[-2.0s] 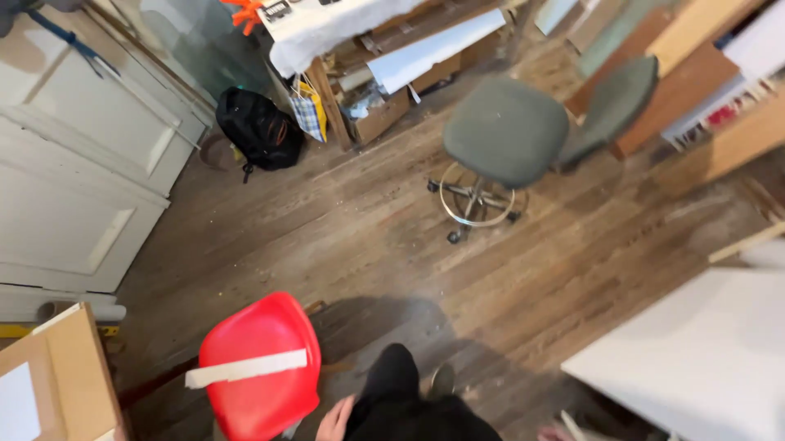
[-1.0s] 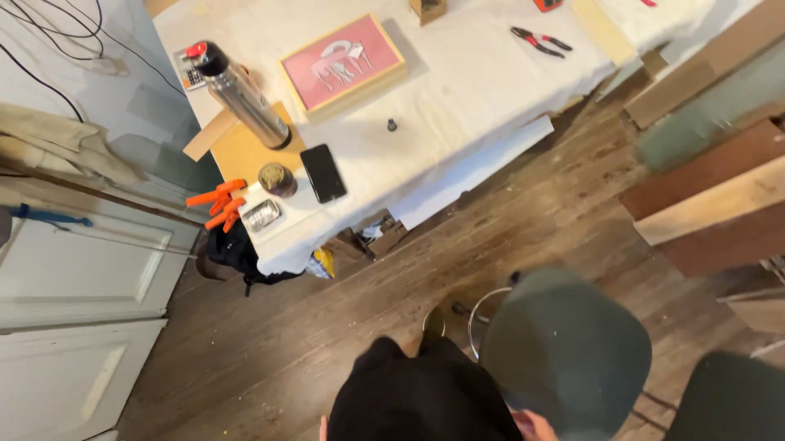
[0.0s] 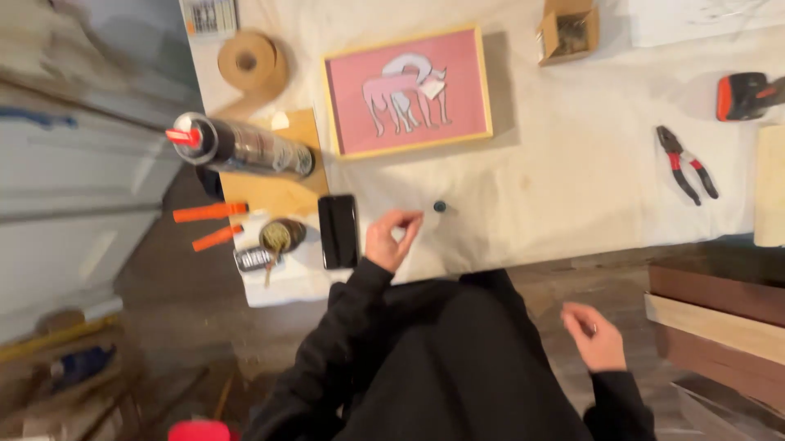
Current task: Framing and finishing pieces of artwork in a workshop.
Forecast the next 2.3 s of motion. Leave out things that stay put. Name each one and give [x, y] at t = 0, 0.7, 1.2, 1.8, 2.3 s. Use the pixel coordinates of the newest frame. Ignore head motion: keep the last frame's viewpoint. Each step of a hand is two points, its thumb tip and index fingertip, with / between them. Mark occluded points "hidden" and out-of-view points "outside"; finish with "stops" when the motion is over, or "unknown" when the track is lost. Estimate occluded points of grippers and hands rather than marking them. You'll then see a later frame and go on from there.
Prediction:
left hand: [420, 222]/[420, 216] [442, 202]/[434, 190] [408, 192]/[395, 178] [391, 192]/[379, 181] [357, 110]/[328, 114]
right hand: [567, 319]/[566, 310] [607, 189]/[602, 182] [555, 174]/[552, 168] [468, 84]/[470, 76] [471, 91]/[476, 82]

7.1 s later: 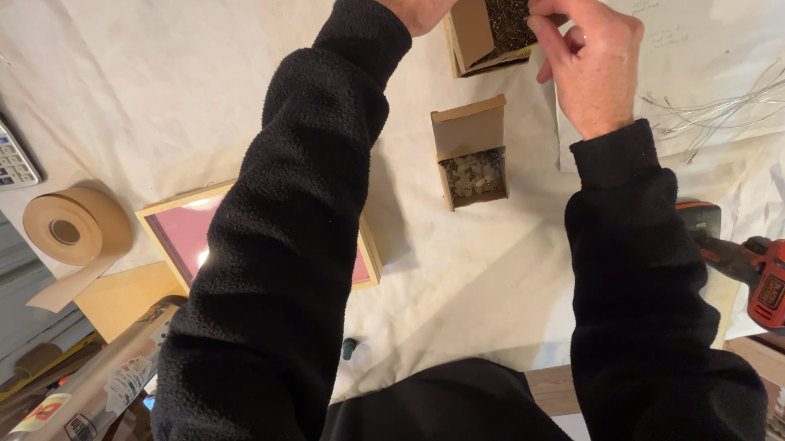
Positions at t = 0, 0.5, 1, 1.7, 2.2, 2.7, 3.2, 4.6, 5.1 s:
right hand: [539, 20]/[536, 5] [573, 6]/outside [547, 38]/[527, 28] [540, 41]/[542, 9] [550, 118]/[553, 103] [374, 269]/[373, 237] [291, 251]/[294, 244] [291, 239]/[299, 238] [290, 232]/[301, 235]

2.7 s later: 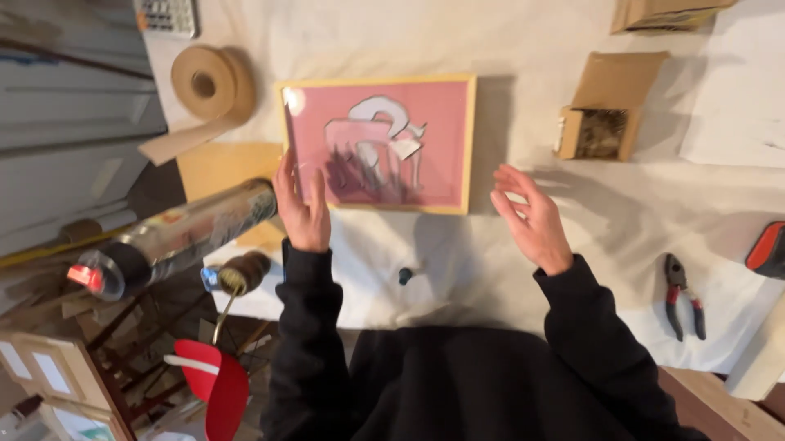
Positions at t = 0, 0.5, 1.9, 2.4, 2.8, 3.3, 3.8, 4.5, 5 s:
small white paper scrap: [405, 148] [405, 148] [405, 148] [403, 147] [399, 149] [402, 147] [403, 146] [400, 149] [395, 236]
left hand: [316, 173]/[292, 154] [312, 203]/[297, 188] [299, 223]/[289, 209] [297, 231]/[289, 218] [299, 231]/[292, 219] [300, 235]/[292, 224] [298, 237]/[293, 226] [301, 236]/[296, 225] [306, 231]/[297, 219]
right hand: [495, 196]/[500, 169] [422, 158]/[426, 153] [420, 150]/[429, 151] [417, 146]/[427, 151] [416, 148]/[426, 151] [416, 149]/[426, 153] [418, 148]/[428, 153] [414, 151]/[425, 156] [411, 238]/[418, 235]

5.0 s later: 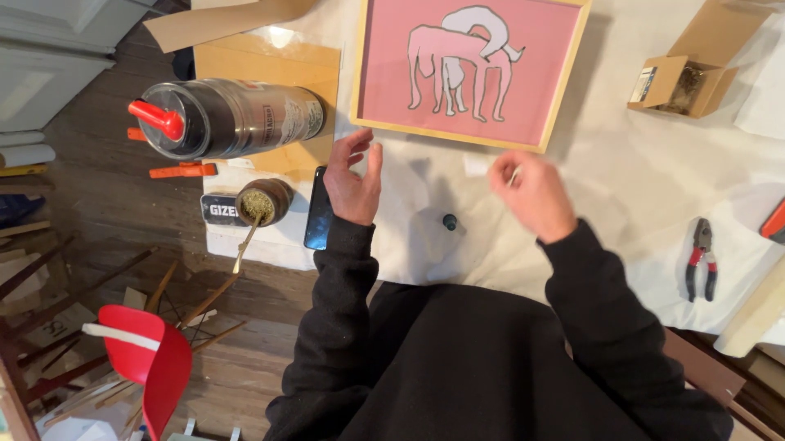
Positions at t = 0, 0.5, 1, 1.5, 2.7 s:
wood-framed pink artwork: [466, 66] [461, 64] [461, 66] [496, 0] [494, 2]
small white paper scrap: [477, 164] [454, 170] [454, 170] [454, 170] [442, 113]
left hand: [377, 147]/[367, 132] [370, 80]/[340, 64] [386, 52]/[346, 46] outside [438, 122]/[439, 111]
right hand: [493, 168]/[499, 167] [542, 160]/[540, 153] [550, 71]/[548, 62] outside [613, 65]/[617, 54]

